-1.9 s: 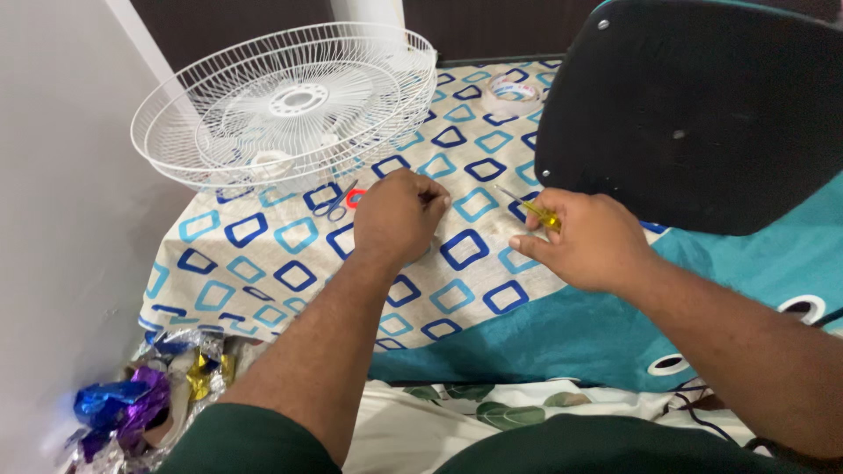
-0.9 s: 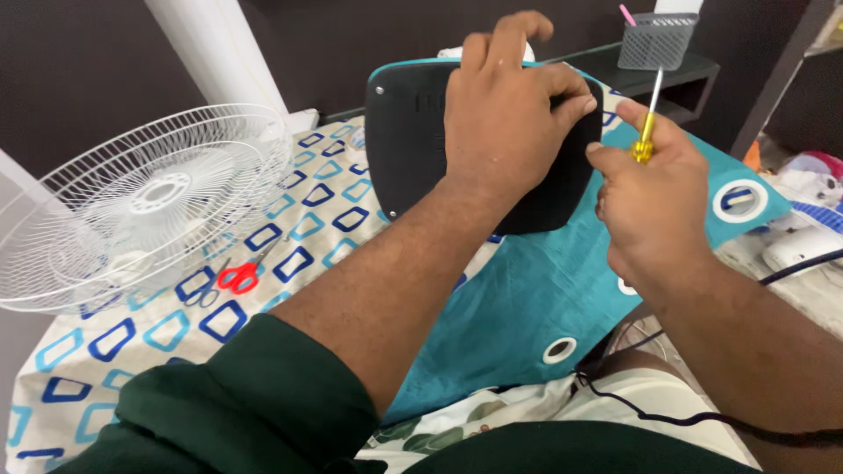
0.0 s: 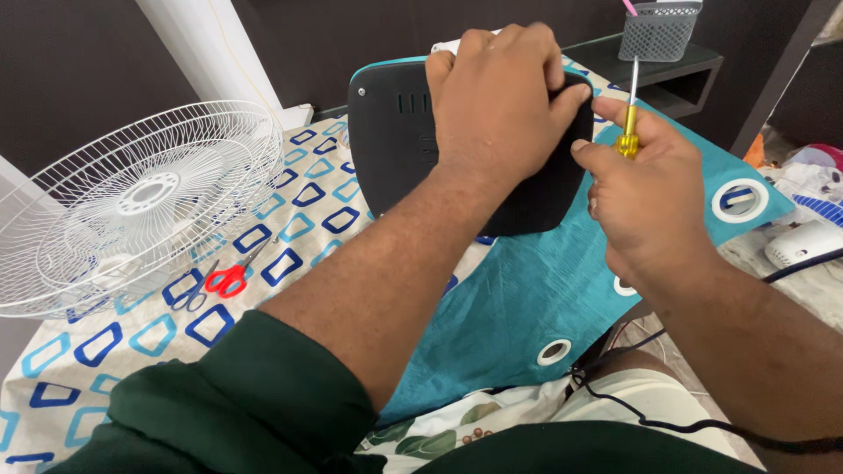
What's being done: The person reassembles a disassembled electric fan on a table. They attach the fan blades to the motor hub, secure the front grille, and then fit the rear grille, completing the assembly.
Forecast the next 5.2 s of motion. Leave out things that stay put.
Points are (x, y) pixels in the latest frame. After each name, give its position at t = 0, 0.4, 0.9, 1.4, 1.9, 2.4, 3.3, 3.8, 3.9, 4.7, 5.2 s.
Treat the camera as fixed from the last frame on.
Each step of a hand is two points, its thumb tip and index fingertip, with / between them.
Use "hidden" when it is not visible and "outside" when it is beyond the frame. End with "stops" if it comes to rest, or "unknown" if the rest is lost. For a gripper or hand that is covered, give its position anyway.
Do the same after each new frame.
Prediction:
yellow-handled screwdriver: (631, 121) (617, 154) (603, 151) (606, 146) (605, 140) (601, 146) (598, 139) (599, 134) (595, 122) (593, 115) (590, 152)
left hand: (581, 90)/(547, 84) (584, 89)/(568, 53) (577, 81)/(565, 51) (575, 84)/(561, 53) (574, 83)/(562, 53) (578, 84)/(564, 56) (573, 87)/(561, 54) stops
right hand: (577, 146)/(591, 101) (600, 131)/(605, 149) (604, 127)/(585, 142) (600, 110)/(589, 138) (611, 113)/(575, 132) (608, 121)/(583, 144) (601, 109)/(582, 132) (601, 105)/(581, 130) (608, 119)/(593, 123) (591, 116)/(591, 107) (592, 110)/(557, 138)

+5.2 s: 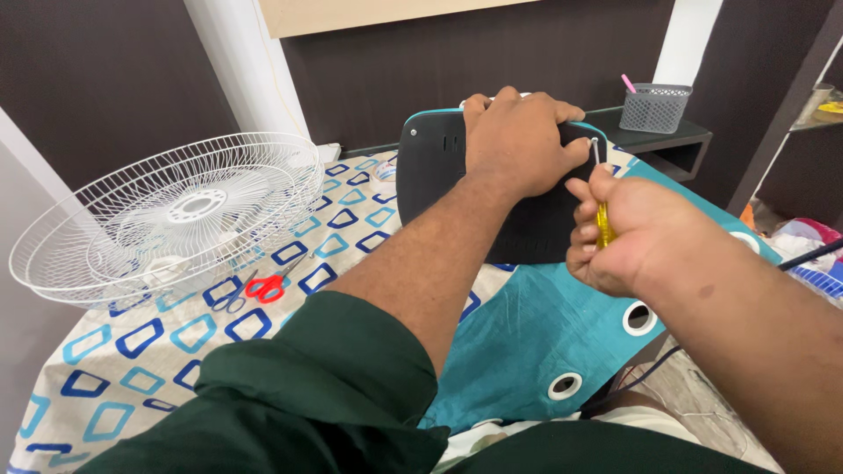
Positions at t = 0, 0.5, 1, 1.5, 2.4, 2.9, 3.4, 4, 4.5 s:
yellow-handled screwdriver: (602, 204) (606, 187) (604, 171) (595, 204) (440, 290) (443, 292) (531, 254) (638, 257) (632, 249)
small silver screw: hidden hidden hidden hidden hidden hidden (433, 274) (564, 268) (562, 267)
left hand: (584, 145)/(576, 120) (584, 146)/(576, 121) (583, 145)/(578, 122) (545, 147)/(560, 94) (319, 264)/(316, 264) (323, 264)/(319, 264) (455, 263)/(455, 262) (561, 269)/(571, 277) (557, 264)/(567, 268)
right hand: (605, 169)/(573, 190) (618, 172)/(599, 188) (612, 170)/(602, 172) (621, 153)/(586, 200) (424, 310)/(445, 303) (425, 313)/(447, 309) (508, 272)/(521, 288) (584, 278)/(614, 286) (578, 271)/(610, 276)

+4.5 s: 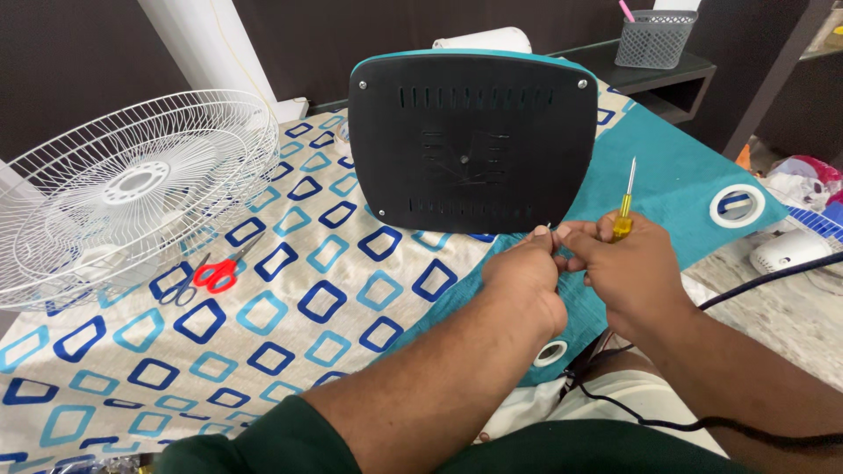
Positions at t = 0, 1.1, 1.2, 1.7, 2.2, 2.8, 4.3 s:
yellow-handled screwdriver: (626, 207) (605, 216) (607, 258) (599, 283) (596, 276) (586, 269) (583, 262)
left hand: (544, 225)/(554, 229) (562, 226)/(560, 237) stops
right hand: (566, 233)/(601, 238) (598, 222)/(592, 247) (597, 236)/(584, 253) (586, 255)/(572, 277) (576, 245)/(574, 263) (574, 239)/(571, 250) (584, 229)/(565, 240)

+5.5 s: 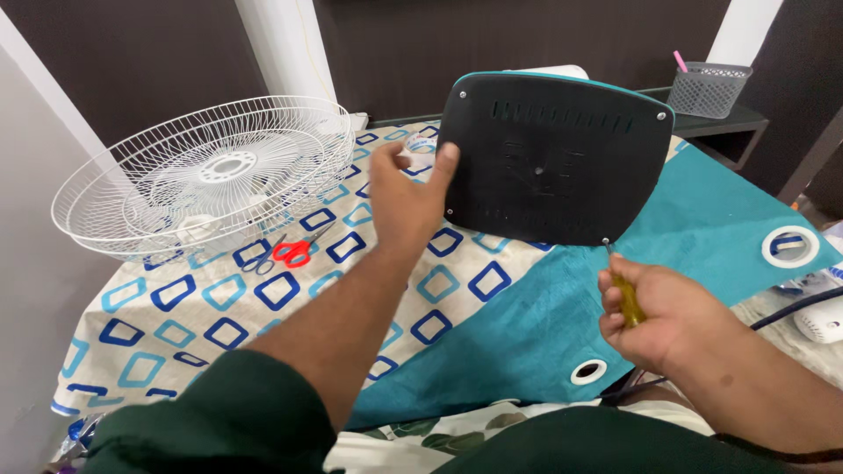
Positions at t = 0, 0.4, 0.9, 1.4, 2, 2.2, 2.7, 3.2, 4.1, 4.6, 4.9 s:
yellow-handled screwdriver: (624, 290) (620, 282) (616, 279) (613, 274) (614, 273) (611, 276) (616, 276) (614, 266) (616, 255) (619, 274) (615, 259)
left hand: (452, 154)/(398, 146) (464, 192)/(453, 192) stops

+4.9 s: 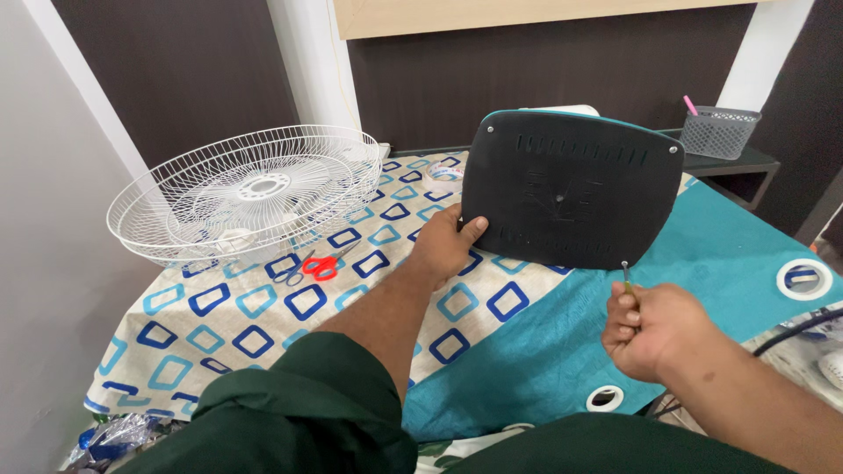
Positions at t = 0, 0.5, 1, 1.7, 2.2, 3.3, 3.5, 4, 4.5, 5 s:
yellow-handled screwdriver: (630, 290) (570, 340) (459, 289) (405, 266) (367, 250) stops
teal fan body with black base plate and white motor: (569, 187) (568, 189) (568, 189) (568, 189) (585, 194) (669, 180) (660, 184) (656, 172) (663, 196) (662, 177)
small silver screw: (624, 263) (722, 247) (722, 247) (722, 247) (722, 247) (722, 247) (722, 247) (722, 247) (722, 247) hidden
left hand: (485, 221)/(473, 218) (471, 221)/(445, 205) (427, 292)/(434, 286) (431, 248)/(417, 218) (508, 216)/(498, 205) (580, 194)/(599, 216) (544, 182)/(565, 211) (519, 142)/(493, 136) (521, 128)/(512, 170) (512, 134)/(512, 159)
right hand: (638, 296)/(622, 292) (567, 311)/(534, 311) (462, 300)/(468, 267) (610, 211)/(641, 192) (610, 253)/(647, 240) (575, 273)/(688, 191) (565, 261)/(687, 179) (548, 267)/(662, 175) (560, 258)/(678, 171) (607, 262)/(724, 167)

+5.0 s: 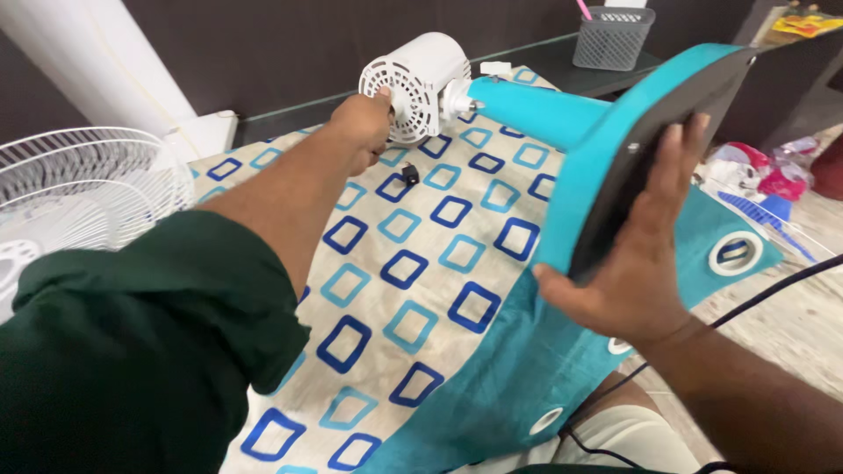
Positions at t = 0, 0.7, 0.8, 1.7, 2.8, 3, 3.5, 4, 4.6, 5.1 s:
teal fan body with black base plate and white motor: (593, 145) (573, 142) (564, 143) (518, 128) (517, 108) (511, 112) (512, 112) (499, 122) (494, 127) (483, 131)
left hand: (389, 86)/(397, 120) (281, 176)/(304, 203) (277, 201)/(299, 230) (332, 242)/(348, 271) (399, 199)/(388, 167) (403, 186)/(393, 158) (398, 192)/(390, 169) (305, 100)/(308, 94) (308, 262)/(258, 202) (310, 263)/(225, 216)
right hand: (539, 266)/(682, 134) (603, 268)/(659, 156) (605, 265)/(657, 158) (610, 168)/(743, 78) (426, 186)/(411, 142) (422, 180)/(408, 100) (399, 145)/(428, 141) (386, 202)/(409, 186) (374, 220)/(385, 168) (377, 219)/(406, 169)

